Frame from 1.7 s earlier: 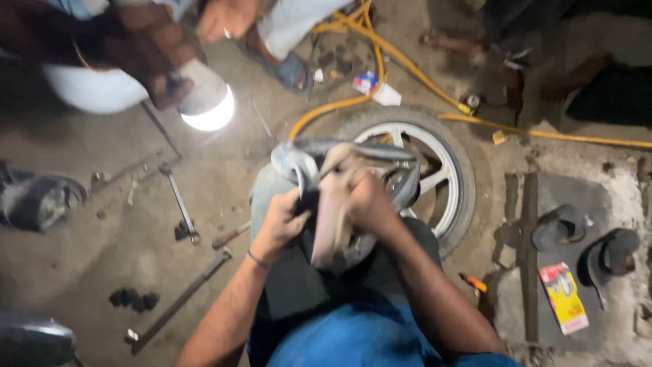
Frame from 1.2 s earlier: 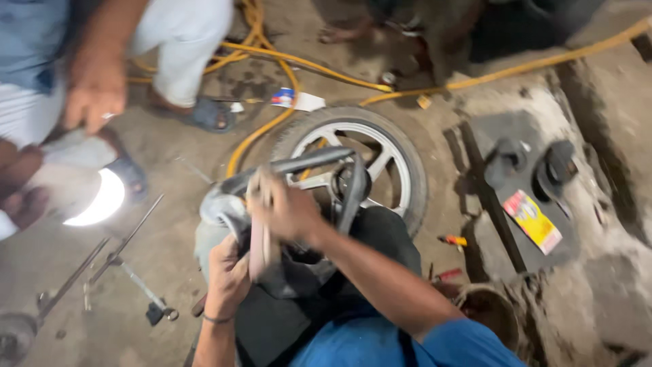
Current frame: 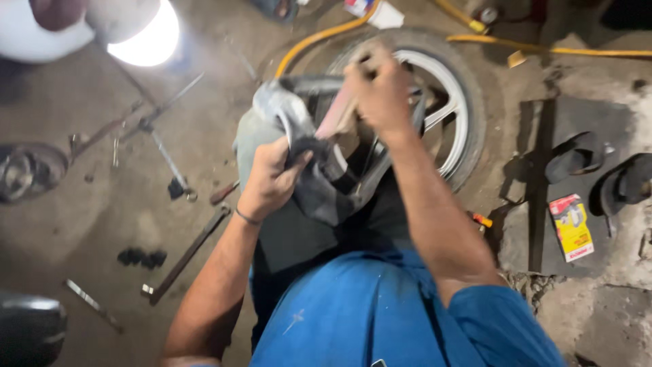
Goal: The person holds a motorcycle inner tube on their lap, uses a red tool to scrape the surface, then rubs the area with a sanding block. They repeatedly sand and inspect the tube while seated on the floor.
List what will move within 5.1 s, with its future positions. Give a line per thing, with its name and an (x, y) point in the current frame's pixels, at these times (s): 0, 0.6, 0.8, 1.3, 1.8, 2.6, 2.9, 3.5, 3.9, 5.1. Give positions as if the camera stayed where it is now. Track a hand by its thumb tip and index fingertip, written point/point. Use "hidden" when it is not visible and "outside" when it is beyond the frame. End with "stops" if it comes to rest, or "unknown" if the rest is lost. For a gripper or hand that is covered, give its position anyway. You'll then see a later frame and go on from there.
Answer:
gray rubber inner tube: (291, 116) (280, 110) (293, 124) (285, 121) (286, 124) (295, 115) (294, 116) (291, 107) (291, 113) (291, 113)
wooden sanding block with red sandpaper: (344, 102) (310, 177) (339, 117) (352, 148) (323, 224) (334, 131) (344, 92) (321, 109) (329, 86) (329, 125)
left hand: (302, 166)/(308, 153) (308, 158)/(308, 144) (305, 155)/(307, 142) (298, 148)/(301, 140) (296, 142)/(297, 125) (301, 142)/(299, 132) (304, 142)/(303, 135) (304, 139)/(295, 137) (299, 140)/(301, 130) (296, 137)/(301, 121)
right hand: (339, 90)/(344, 84) (310, 122)/(313, 112) (322, 86)/(326, 76) (353, 115)/(351, 104) (317, 209)/(313, 199) (313, 76)/(316, 75) (336, 71)/(338, 71) (319, 86)/(322, 84) (318, 61)/(320, 61) (316, 82)/(320, 78)

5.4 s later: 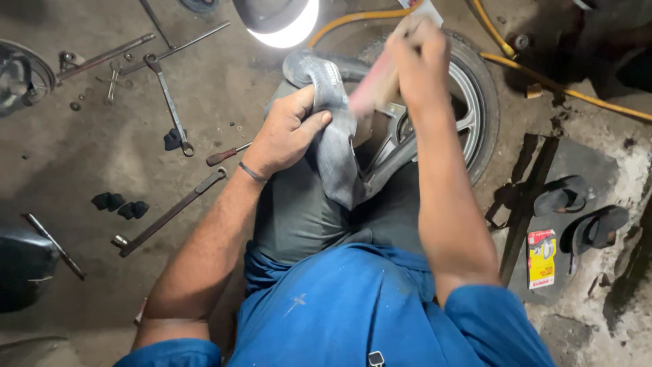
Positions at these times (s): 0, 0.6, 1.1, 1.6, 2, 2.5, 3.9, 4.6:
gray rubber inner tube: (331, 94) (328, 84) (330, 91) (313, 70) (324, 78) (324, 83) (333, 95) (331, 97)
wooden sanding block with red sandpaper: (383, 77) (366, 71) (373, 99) (333, 123) (346, 97) (378, 68) (390, 95) (381, 99)
right hand: (376, 48)/(377, 44) (372, 46)/(371, 46) (375, 50)/(377, 49) (347, 70)/(352, 67) (349, 59)/(352, 56) (386, 37)/(396, 35) (380, 54)/(383, 49) (379, 58)/(380, 56)

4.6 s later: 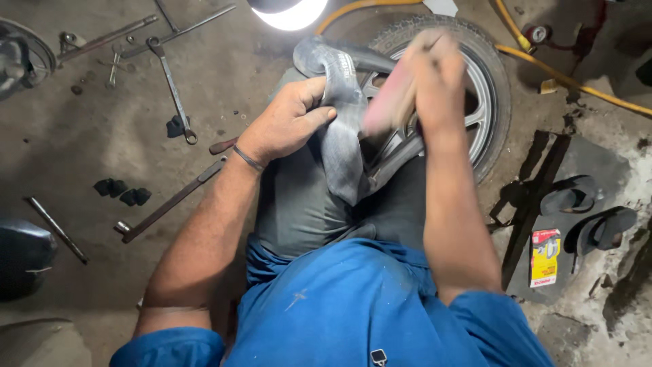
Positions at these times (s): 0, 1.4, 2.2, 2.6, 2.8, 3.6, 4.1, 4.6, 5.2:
gray rubber inner tube: (344, 90) (346, 90) (340, 66) (335, 64) (345, 78) (337, 59) (343, 75) (338, 74) (334, 67)
wooden sanding block with red sandpaper: (395, 94) (392, 115) (344, 145) (350, 121) (394, 79) (352, 141) (368, 88) (363, 173) (345, 156)
left hand: (333, 111)/(351, 95) (335, 113)/(354, 100) (339, 110)/(346, 97) (338, 110)/(347, 100) (338, 107)/(355, 91) (339, 108)/(347, 100) (337, 106)/(341, 99) (344, 102)/(345, 97) (342, 125)/(351, 109)
right hand: (395, 51)/(397, 48) (403, 58)/(403, 58) (383, 62)/(386, 62) (370, 69)/(371, 70) (400, 38)/(400, 39) (395, 53)/(400, 54) (375, 59)/(378, 57) (354, 155)/(362, 147) (364, 105)/(371, 100)

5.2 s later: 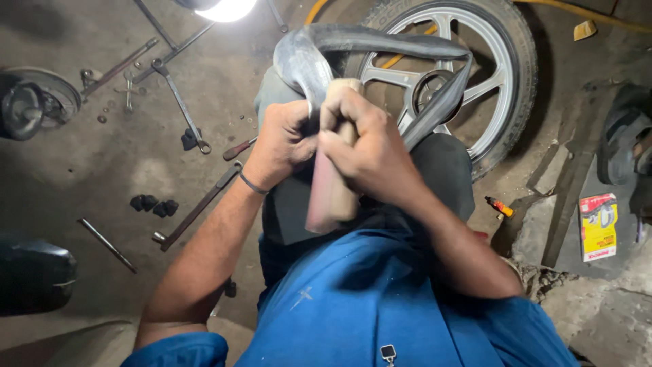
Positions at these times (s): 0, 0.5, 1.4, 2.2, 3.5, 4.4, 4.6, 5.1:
gray rubber inner tube: (310, 73) (321, 90) (305, 86) (293, 91) (312, 85) (322, 101) (317, 91) (314, 95)
wooden sanding block with red sandpaper: (334, 163) (364, 90) (331, 142) (341, 102) (331, 177) (369, 100) (336, 182) (361, 109)
left hand: (331, 130)/(336, 112) (332, 134)/(335, 121) (332, 138)/(331, 125) (315, 136)/(308, 134) (335, 141)/(331, 130) (337, 141)/(328, 136) (338, 145)/(335, 135) (327, 142)/(326, 131)
right hand: (345, 108)/(351, 102) (364, 58)/(374, 55) (317, 97)/(330, 91) (342, 69)/(351, 59) (340, 106)/(349, 105) (366, 80)/(374, 79) (342, 122)/(349, 111) (369, 82)/(380, 81)

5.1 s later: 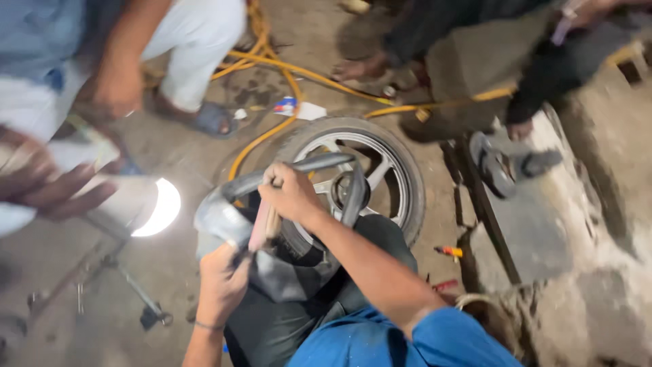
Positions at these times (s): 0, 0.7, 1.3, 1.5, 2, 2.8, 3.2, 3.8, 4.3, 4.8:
gray rubber inner tube: (228, 222) (223, 224) (213, 218) (222, 225) (202, 218) (222, 224) (222, 212) (216, 215) (223, 218) (224, 196)
wooden sanding block with red sandpaper: (267, 216) (259, 227) (245, 288) (267, 205) (242, 279) (281, 187) (253, 184) (251, 264) (262, 204) (239, 267)
left hand: (254, 252)/(251, 244) (248, 255)/(240, 253) (247, 256)/(244, 246) (243, 253)/(242, 247) (245, 253)/(238, 237) (237, 248)/(236, 230) (239, 242)/(237, 229) (250, 257)/(245, 234) (236, 253)/(234, 231) (230, 258)/(231, 241)
right hand: (262, 196)/(271, 191) (254, 209)/(259, 204) (252, 206)/(258, 199) (254, 199)/(260, 196) (242, 211)/(246, 205) (282, 168)/(289, 164) (241, 165)/(243, 162) (248, 205)/(254, 197) (251, 193)/(255, 188) (230, 217)/(232, 204)

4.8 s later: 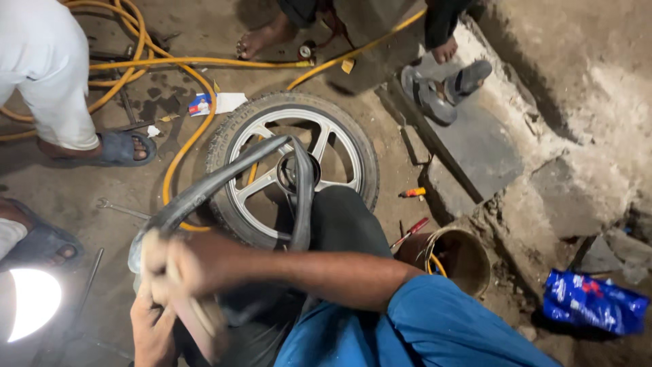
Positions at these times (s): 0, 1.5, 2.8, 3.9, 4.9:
gray rubber inner tube: (153, 228) (157, 245) (134, 250) (144, 274) (137, 281)
wooden sanding block with red sandpaper: (187, 302) (191, 244) (181, 286) (240, 279) (242, 288)
left hand: (181, 291)/(178, 272) (187, 280)/(187, 268) (180, 285)/(175, 264) (161, 293)/(156, 278) (160, 289)/(153, 273)
right hand: (159, 254)/(157, 238) (172, 233)/(175, 223) (156, 235)/(162, 227) (213, 266)/(210, 263) (218, 295)/(223, 277)

